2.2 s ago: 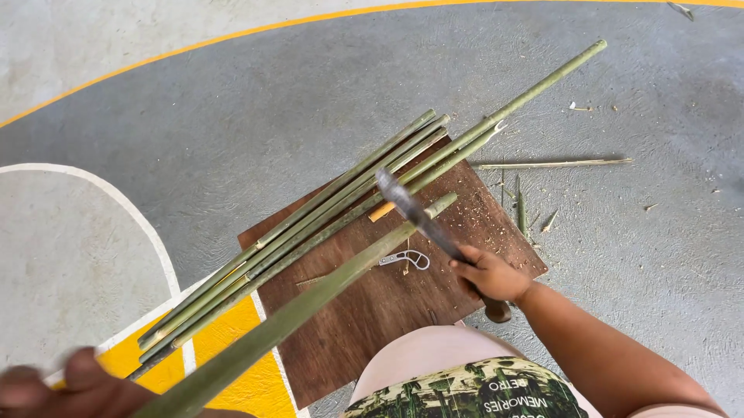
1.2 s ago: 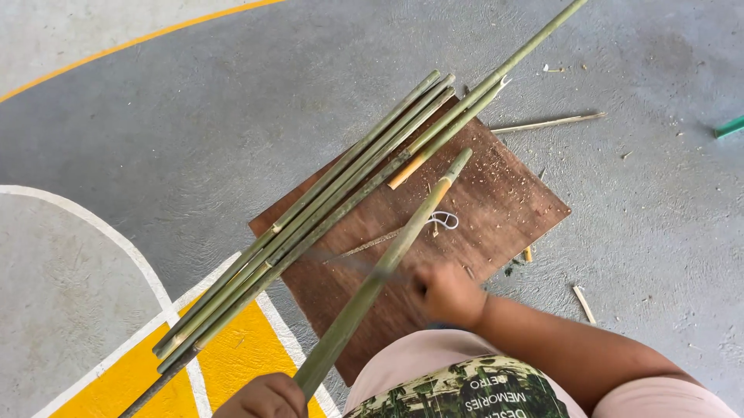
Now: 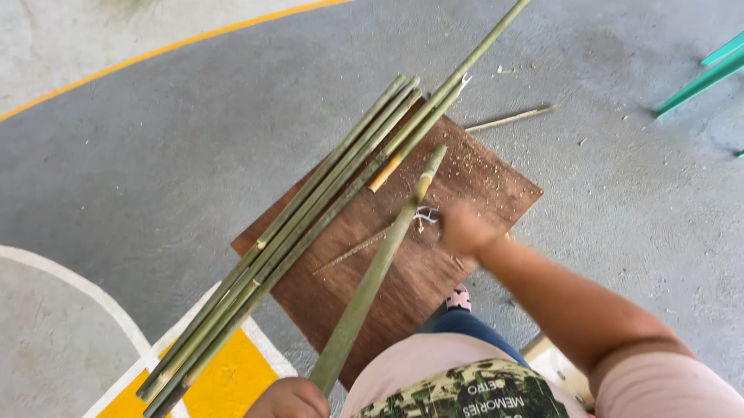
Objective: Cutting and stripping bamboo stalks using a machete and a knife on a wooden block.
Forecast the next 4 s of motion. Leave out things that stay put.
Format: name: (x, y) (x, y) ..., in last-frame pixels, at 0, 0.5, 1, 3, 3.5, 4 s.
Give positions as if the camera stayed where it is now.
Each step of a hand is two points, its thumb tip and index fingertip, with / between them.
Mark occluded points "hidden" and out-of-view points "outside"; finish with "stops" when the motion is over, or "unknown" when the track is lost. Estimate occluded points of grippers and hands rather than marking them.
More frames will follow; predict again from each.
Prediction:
machete with dark blade: (412, 212) (410, 222) (471, 205) (397, 240) (441, 213) (464, 207)
green bamboo stalk with yellow band: hidden hidden (354, 270) (353, 276) (332, 270) (318, 266)
right hand: (440, 243)/(437, 240) (439, 246)/(430, 245) (474, 242)/(478, 237) (428, 280)/(423, 277) (459, 251)/(456, 246) (466, 253)/(470, 243)

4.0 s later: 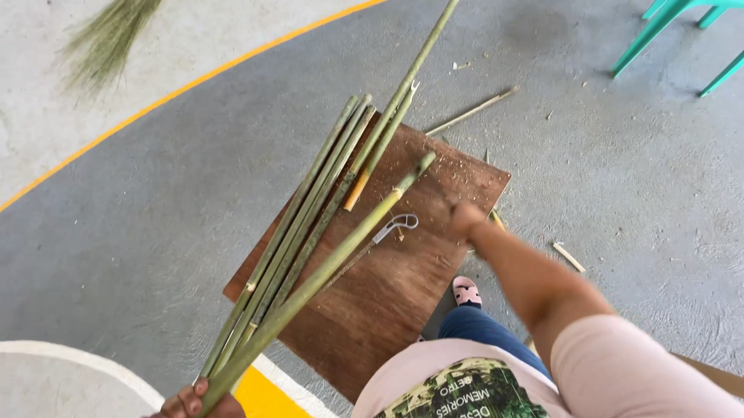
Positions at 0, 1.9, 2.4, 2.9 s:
green bamboo stalk with yellow band: (315, 282) hidden hidden (485, 33)
left hand: (168, 400)/(183, 401) (334, 245)/(349, 234) (298, 263)/(316, 243) (292, 266)/(306, 238)

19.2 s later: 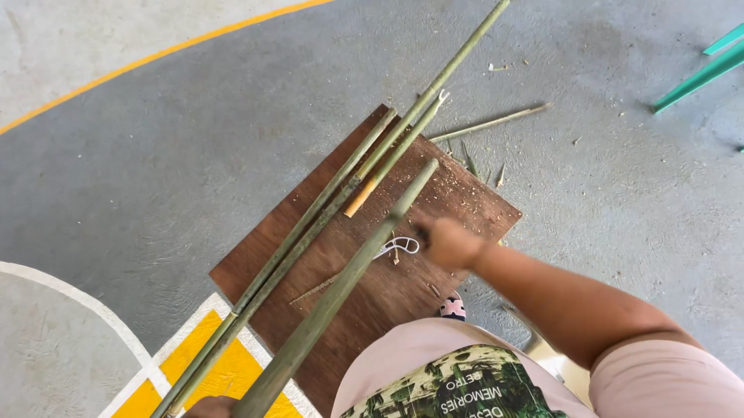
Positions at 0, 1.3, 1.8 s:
machete with dark blade: (399, 219) (391, 230) (372, 248)
right hand: (424, 248)/(417, 240) (433, 256)/(437, 252) (412, 281)/(409, 270)

